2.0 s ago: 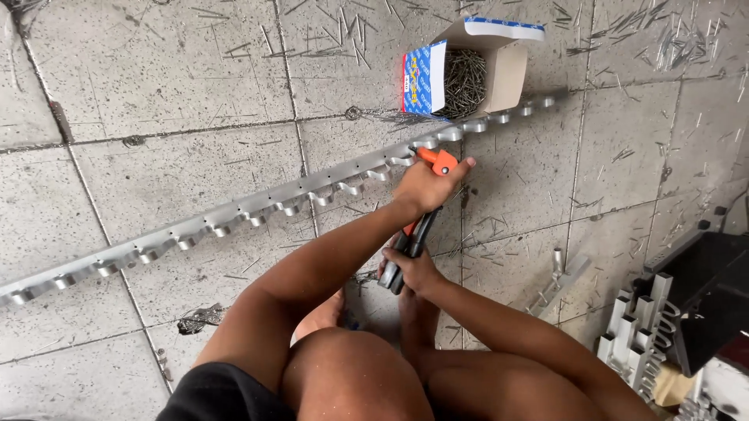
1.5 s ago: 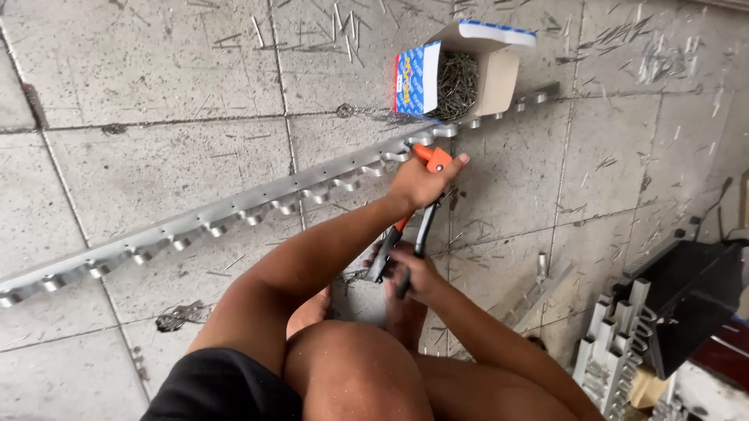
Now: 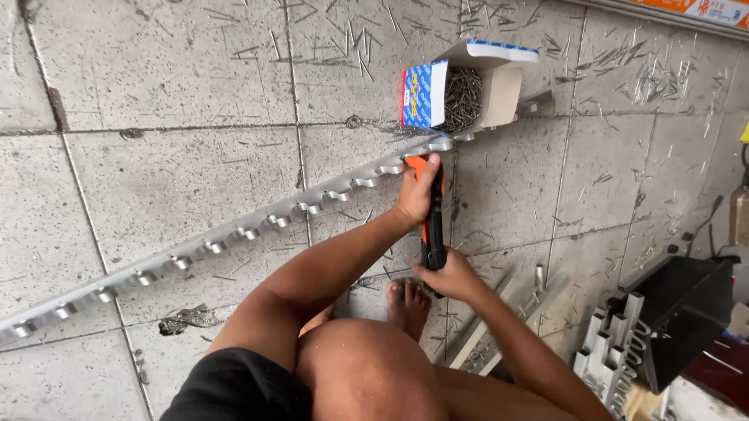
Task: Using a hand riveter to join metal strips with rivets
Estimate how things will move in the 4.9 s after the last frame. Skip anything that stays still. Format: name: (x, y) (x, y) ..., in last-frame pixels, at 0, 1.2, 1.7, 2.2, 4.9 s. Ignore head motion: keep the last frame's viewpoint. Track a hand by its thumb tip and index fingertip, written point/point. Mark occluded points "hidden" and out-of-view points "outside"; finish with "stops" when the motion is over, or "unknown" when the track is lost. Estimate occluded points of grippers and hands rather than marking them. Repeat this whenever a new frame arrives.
orange and black hand riveter: (432, 210) (480, 238) (487, 227) (612, 215) (614, 234)
long metal strip with loops: (281, 213) (346, 186) (348, 162) hidden (402, 82)
left hand: (438, 157)/(434, 179) (391, 212)/(384, 175) (353, 170)/(372, 146) unknown
right hand: (418, 276)/(434, 274) (477, 285)/(480, 298) (489, 274)/(490, 274) (597, 240)/(615, 250) (610, 193)/(623, 193)

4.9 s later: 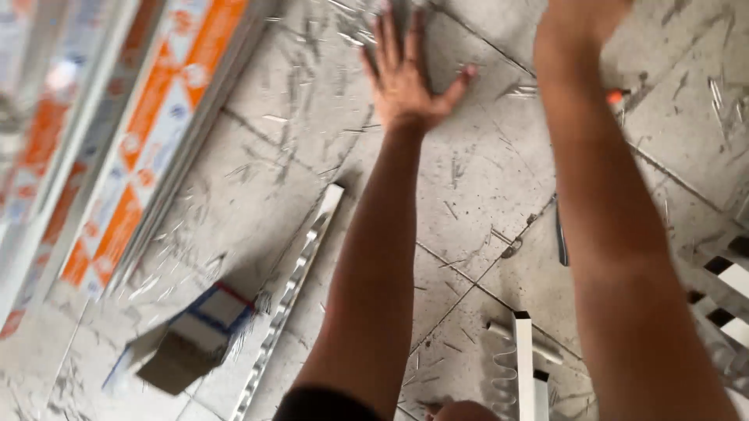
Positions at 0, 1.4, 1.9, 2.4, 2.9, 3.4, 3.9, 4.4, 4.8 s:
left hand: (478, 81)/(420, 13) outside unknown
right hand: (579, 13)/outside outside outside outside outside outside outside outside outside

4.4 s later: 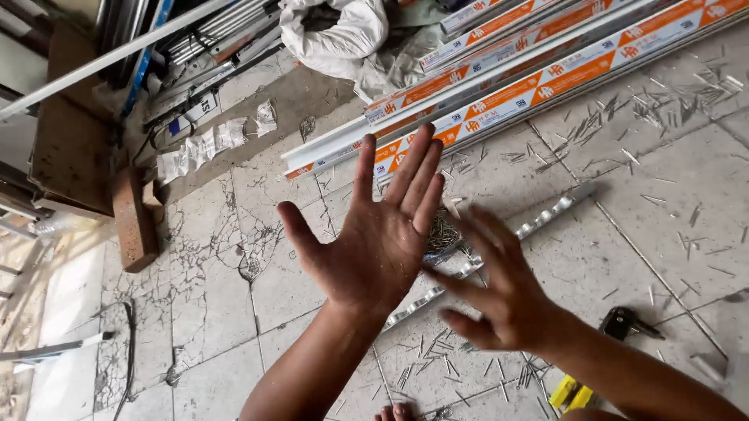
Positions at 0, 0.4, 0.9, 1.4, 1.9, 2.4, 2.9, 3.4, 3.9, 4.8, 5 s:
yellow-handled black hand riveter: (599, 351) (599, 351) (599, 351) (612, 378) (523, 313) (415, 372) outside outside (407, 408) (502, 346) (500, 343)
left hand: (283, 207)/(369, 137) (293, 202)/(376, 140) (323, 200)/(394, 143) outside/(405, 404) (454, 362)/(464, 328) (428, 385)/(411, 367) outside/(396, 414) (425, 416)/(425, 414) (437, 395)/(427, 390) (468, 381)/(451, 338) (467, 375)/(451, 336)
right hand: (446, 315)/(429, 276) (457, 336)/(431, 292) (455, 361)/(442, 328) (587, 383)/(642, 354) (516, 338)/(507, 313) (459, 367)/(483, 366) (459, 266)/(454, 266) (438, 356)/(420, 345) (450, 374)/(421, 333) (512, 357)/(535, 383) (512, 355)/(538, 377)

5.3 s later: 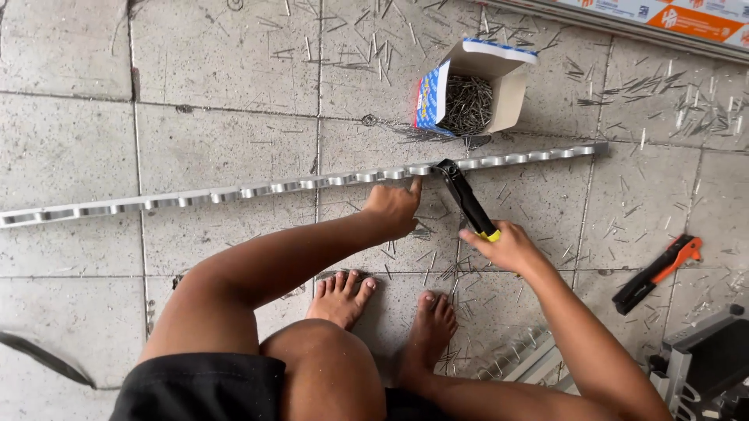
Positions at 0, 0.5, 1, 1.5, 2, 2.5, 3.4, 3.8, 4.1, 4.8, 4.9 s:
yellow-handled black hand riveter: (469, 206) (479, 214) (471, 210) (470, 214) (469, 209) (477, 219) (425, 204) (376, 236) (381, 237) (394, 236) (396, 236)
long metal strip with loops: (310, 184) (489, 164) stops
small metal rivet: hidden hidden hidden hidden hidden hidden hidden hidden (471, 96) (463, 194) (462, 194)
left hand: (418, 224)/(417, 183) (461, 150)/(478, 186) (444, 149)/(471, 186) (446, 151)/(475, 189) (446, 150)/(475, 185) (446, 148)/(471, 181) (426, 233)/(419, 196) (372, 253)/(375, 226) (376, 240)/(386, 218) (398, 223)/(407, 221) (401, 228)/(409, 221)
right hand: (470, 232)/(484, 249) (481, 248)/(487, 244) (472, 253)/(483, 253) (472, 255)/(483, 250) (462, 246)/(472, 246) (468, 264)/(490, 260) (478, 185)/(478, 184) (431, 74)/(439, 75) (471, 92)/(469, 90) (468, 177)/(464, 179) (470, 176)/(466, 178)

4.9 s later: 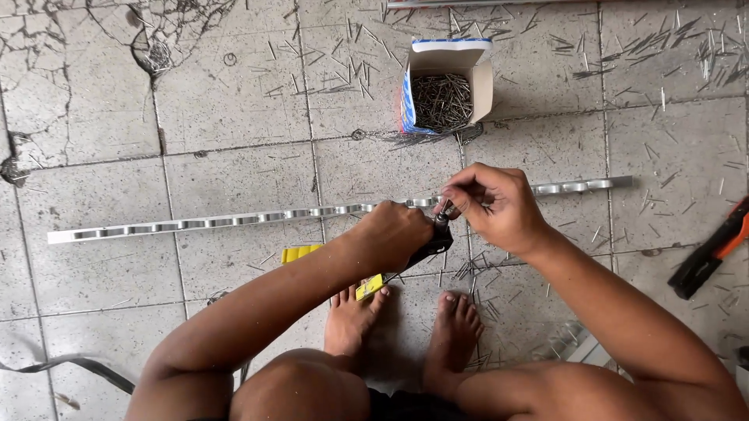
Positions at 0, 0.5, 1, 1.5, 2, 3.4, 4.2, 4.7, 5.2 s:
yellow-handled black hand riveter: (398, 254) (433, 192) (468, 253) (468, 246) (472, 240) (467, 247) (476, 239) (422, 251) (400, 257)
long metal strip with loops: (345, 210) (345, 210) (328, 219) (326, 213) (310, 211) (357, 192) stops
left hand: (402, 245)/(409, 237) (471, 177)/(451, 182) (402, 224)/(401, 201) (405, 212)/(406, 203) (418, 215)/(416, 197) (431, 197)/(467, 221) (478, 222)/(480, 230) (410, 272)/(409, 242) (396, 265)/(409, 244)
right hand: (449, 189)/(447, 192) (453, 254)/(431, 205) (481, 279)/(486, 289) (480, 270)/(490, 289) (473, 281)/(498, 284) (467, 284)/(491, 281) (468, 286)/(485, 289) (449, 119)/(448, 110) (454, 147)/(453, 149)

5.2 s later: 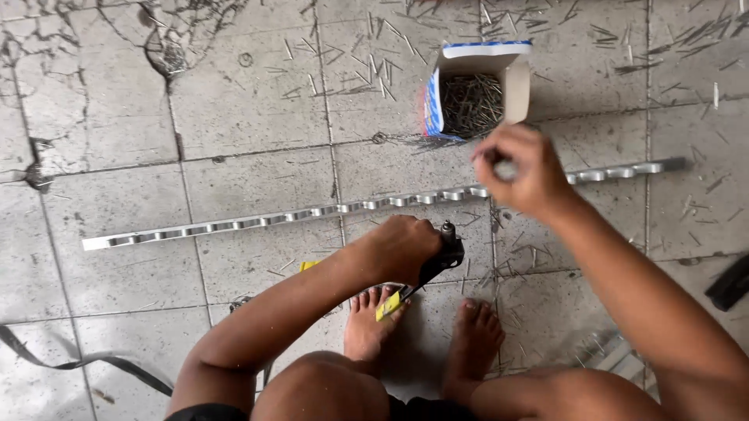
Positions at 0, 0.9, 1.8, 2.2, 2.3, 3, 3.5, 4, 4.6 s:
yellow-handled black hand riveter: (415, 267) (444, 216) (483, 233) (476, 239) (484, 246) (487, 238) (491, 234) (499, 229) (419, 267)
long metal strip with loops: (380, 203) (380, 203) (329, 205) (344, 203) stops
left hand: (412, 275)/(424, 253) (448, 185)/(433, 195) (425, 224)/(422, 208) (452, 184)/(472, 209) (457, 185)/(468, 208) (458, 179)/(483, 210) (470, 179)/(486, 208) (514, 222)/(501, 210) (409, 291)/(410, 254)
right hand: (477, 159)/(476, 160) (450, 263)/(435, 253) (495, 263)/(509, 273) (491, 288)/(502, 281) (499, 295)/(515, 285) (494, 282)/(520, 277) (495, 285)/(509, 280) (490, 275)/(507, 277) (478, 114)/(476, 109)

